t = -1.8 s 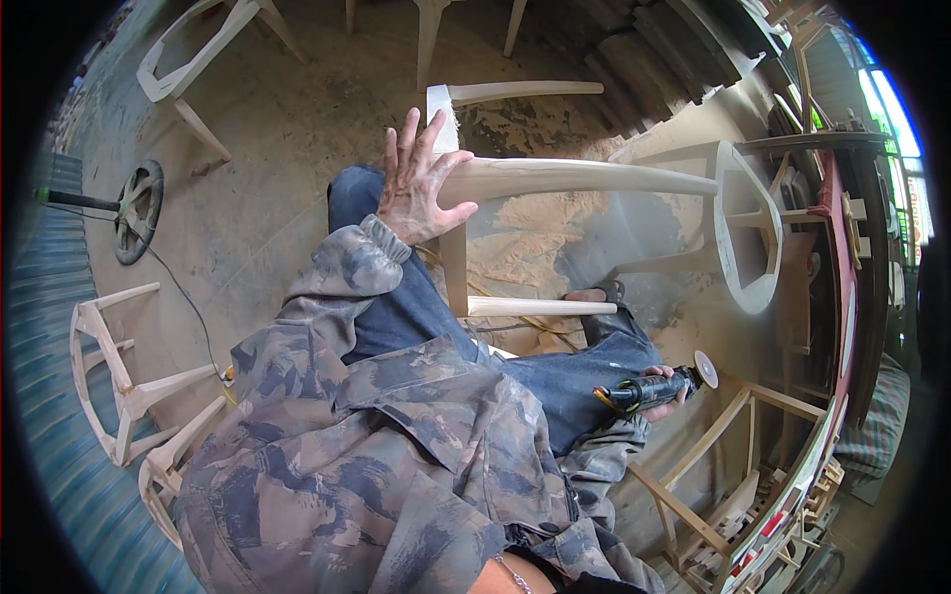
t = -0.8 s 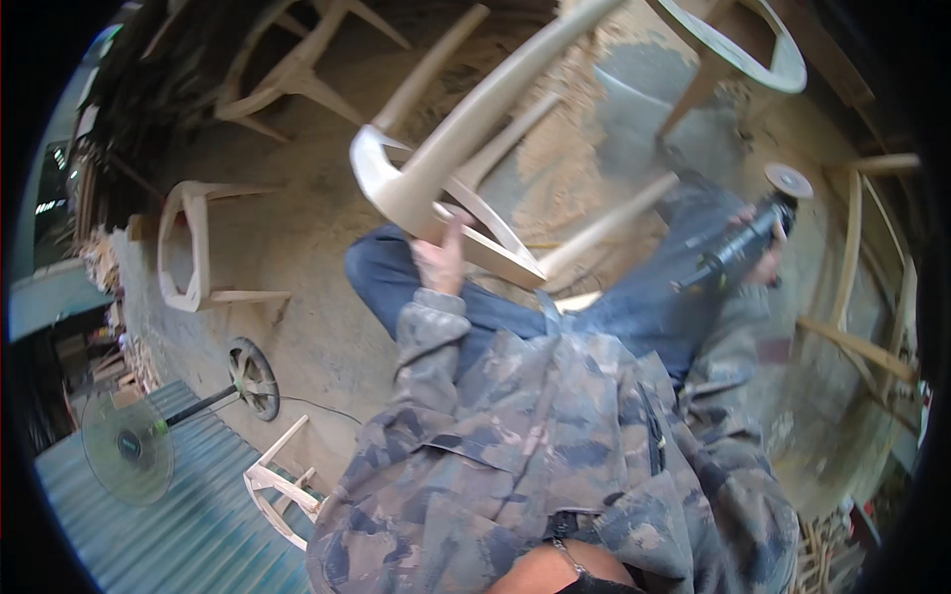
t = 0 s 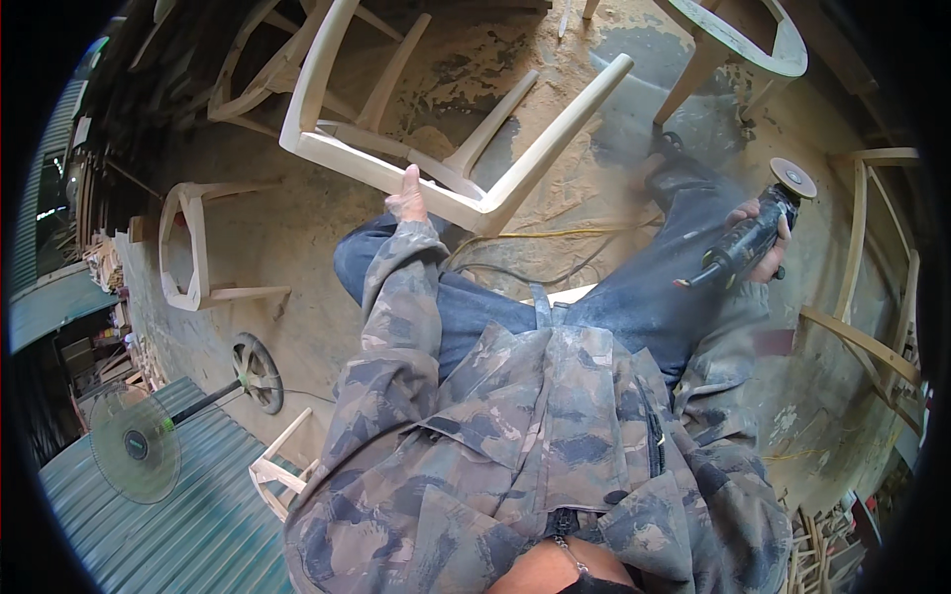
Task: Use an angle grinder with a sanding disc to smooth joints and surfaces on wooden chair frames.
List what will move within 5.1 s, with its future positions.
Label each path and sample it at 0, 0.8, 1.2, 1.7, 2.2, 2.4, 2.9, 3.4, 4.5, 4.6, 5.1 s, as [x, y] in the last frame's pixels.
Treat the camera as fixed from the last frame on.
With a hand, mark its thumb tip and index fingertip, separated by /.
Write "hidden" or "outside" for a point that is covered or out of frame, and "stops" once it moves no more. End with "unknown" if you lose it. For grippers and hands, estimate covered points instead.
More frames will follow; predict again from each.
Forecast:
pale wooden chair frame: [450, 166] [451, 194] [440, 190] [437, 188] [437, 187] [438, 189] [435, 183] [435, 189] [457, 206] [450, 201] [379, 84]
angle grinder with sanding disc: [750, 241] [755, 235] [759, 239] [752, 235] [755, 239] [755, 238] [757, 238] [758, 242] [776, 271] stops
left hand: [415, 162]/[417, 173] [425, 157]/[427, 164] [414, 142]/[421, 155] [431, 178]/[438, 180] [427, 176]/[435, 181] [427, 176]/[434, 181] [426, 175]/[434, 180] [407, 167]/[416, 166] [338, 137]/[373, 137] [340, 138]/[373, 136] [327, 149]/[393, 125]
right hand: [785, 223]/[759, 204] [784, 216]/[763, 202] [790, 223]/[767, 207] [786, 215]/[764, 199] [788, 224]/[766, 205] [787, 222]/[764, 204] [789, 223]/[765, 205] [787, 225]/[765, 208] [812, 244]/[790, 227] stops

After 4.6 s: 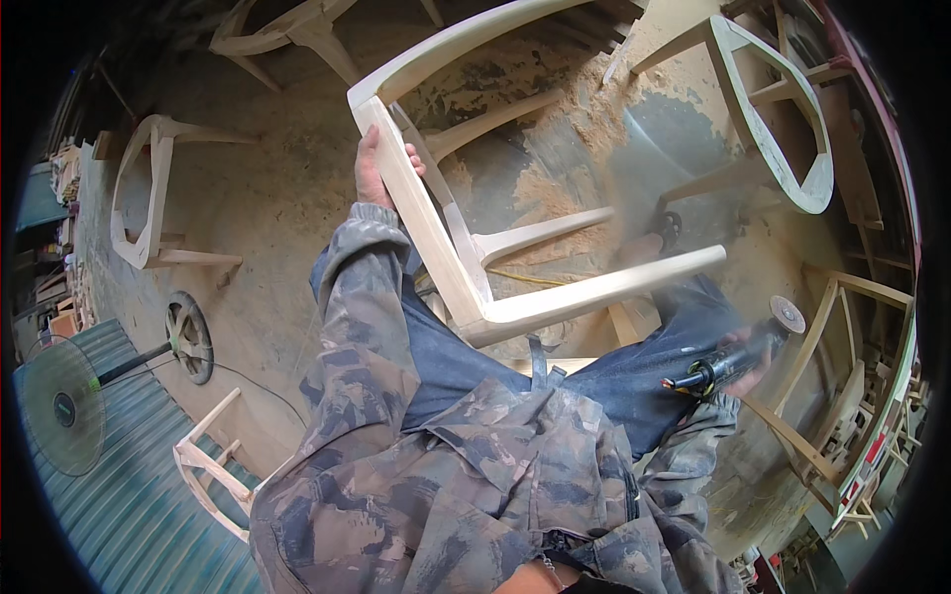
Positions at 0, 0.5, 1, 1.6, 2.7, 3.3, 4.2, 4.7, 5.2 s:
pale wooden chair frame: [464, 230] [440, 88] [473, 170] [498, 171] [507, 212] [432, 213] [422, 216] stops
angle grinder with sanding disc: [734, 358] [731, 357] [732, 345] [727, 334] [667, 355] [546, 148] [527, 141] [500, 160] [493, 170]
left hand: [368, 124]/[399, 132] [358, 136]/[432, 132] [373, 172]/[434, 163] [381, 148]/[433, 150] [409, 183]/[437, 188] [385, 219]/[400, 205] [530, 218]/[521, 174] [519, 185]/[522, 174] [512, 184]/[507, 195]
right hand: [770, 348]/[754, 329] [766, 351]/[751, 333] [765, 337]/[748, 321] [764, 327]/[747, 309] [671, 333]/[659, 338] [562, 112]/[531, 131] [547, 97]/[535, 105] [485, 182]/[510, 164] [475, 195]/[494, 177]

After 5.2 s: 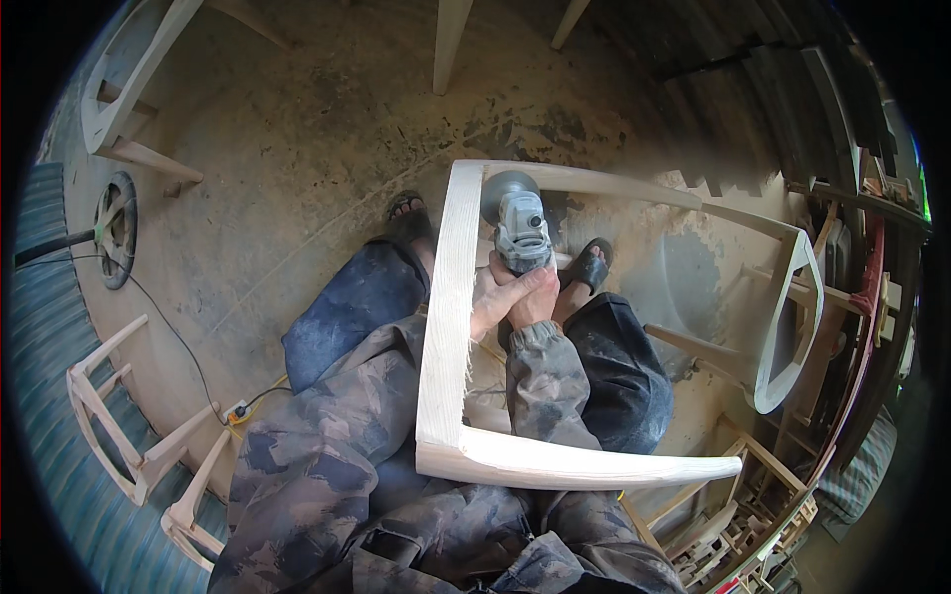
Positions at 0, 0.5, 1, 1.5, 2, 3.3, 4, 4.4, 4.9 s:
angle grinder with sanding disc: [523, 241] [532, 241] [568, 239] [562, 232] [580, 240] [519, 228] [533, 233] [536, 233] [523, 224]
left hand: [538, 278]/[518, 266] [547, 276]/[529, 269] [568, 289]/[551, 262] [525, 263]/[520, 259] [491, 248]/[490, 261] [541, 267]/[523, 249] [544, 272]/[526, 257] [549, 270]/[535, 255] [538, 264]/[527, 253]
right hand: [491, 259]/[519, 246] [500, 256]/[527, 247] [533, 249]/[565, 241] [532, 240]/[554, 226] [557, 240]/[572, 233] [498, 249]/[532, 237] [506, 253]/[539, 244] [506, 253]/[542, 245] unknown

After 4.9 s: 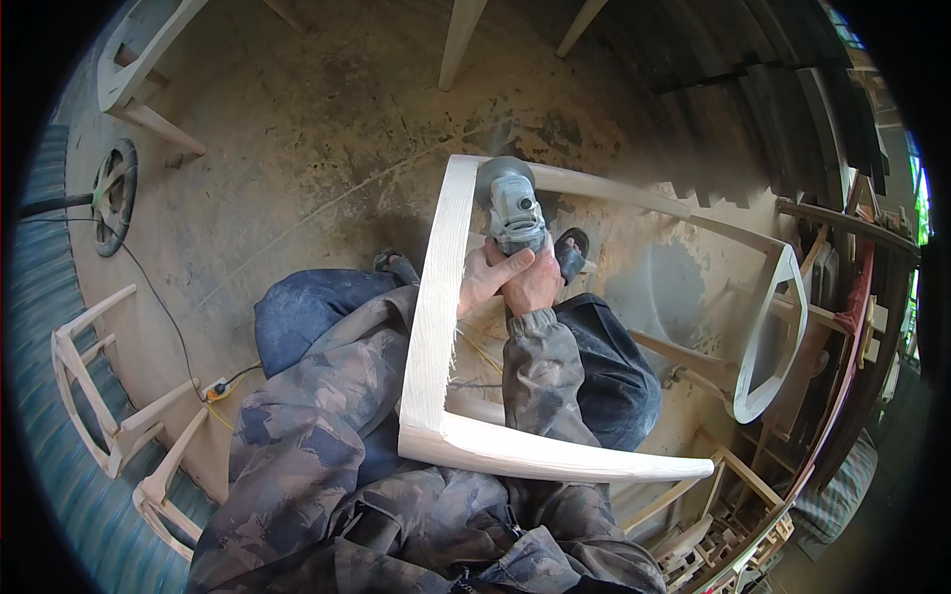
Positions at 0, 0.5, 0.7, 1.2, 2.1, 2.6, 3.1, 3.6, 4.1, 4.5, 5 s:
left hand: [526, 258]/[516, 249] [531, 256]/[518, 247] [532, 255]/[520, 247] [533, 253]/[514, 247] [547, 267]/[539, 234] [543, 266]/[539, 232] [548, 283]/[528, 237] [540, 270]/[525, 231] [540, 268]/[527, 231] [540, 268]/[529, 229] [545, 271]/[536, 237]

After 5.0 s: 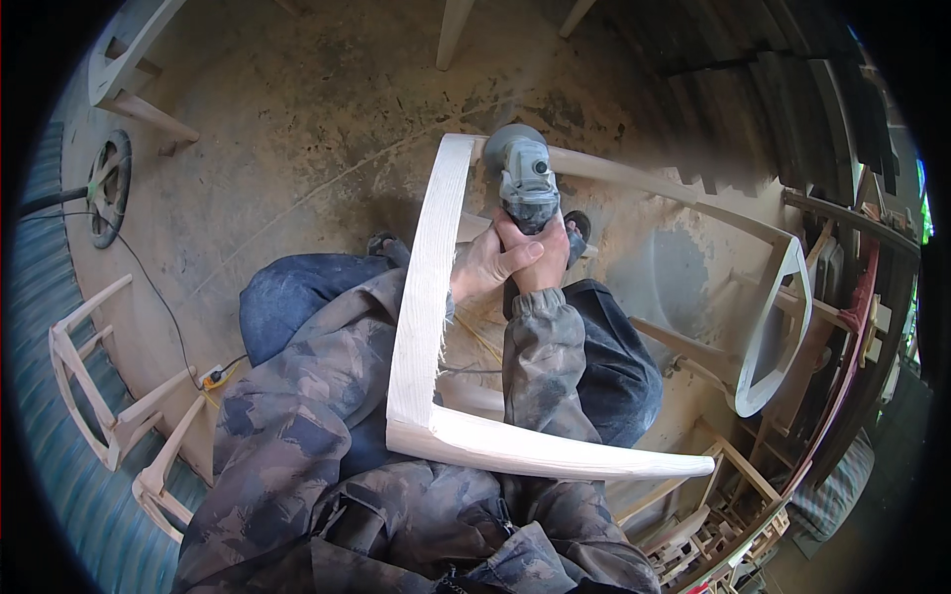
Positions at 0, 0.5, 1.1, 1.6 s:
angle grinder with sanding disc: [526, 189] [540, 221] [515, 210] [512, 206]
left hand: [541, 254]/[532, 219] [549, 279]/[535, 253] [529, 258]/[526, 245] [529, 253]/[524, 243]
right hand: [498, 213]/[533, 206] [507, 235]/[535, 225] [489, 235]/[514, 219] [488, 231]/[516, 217]

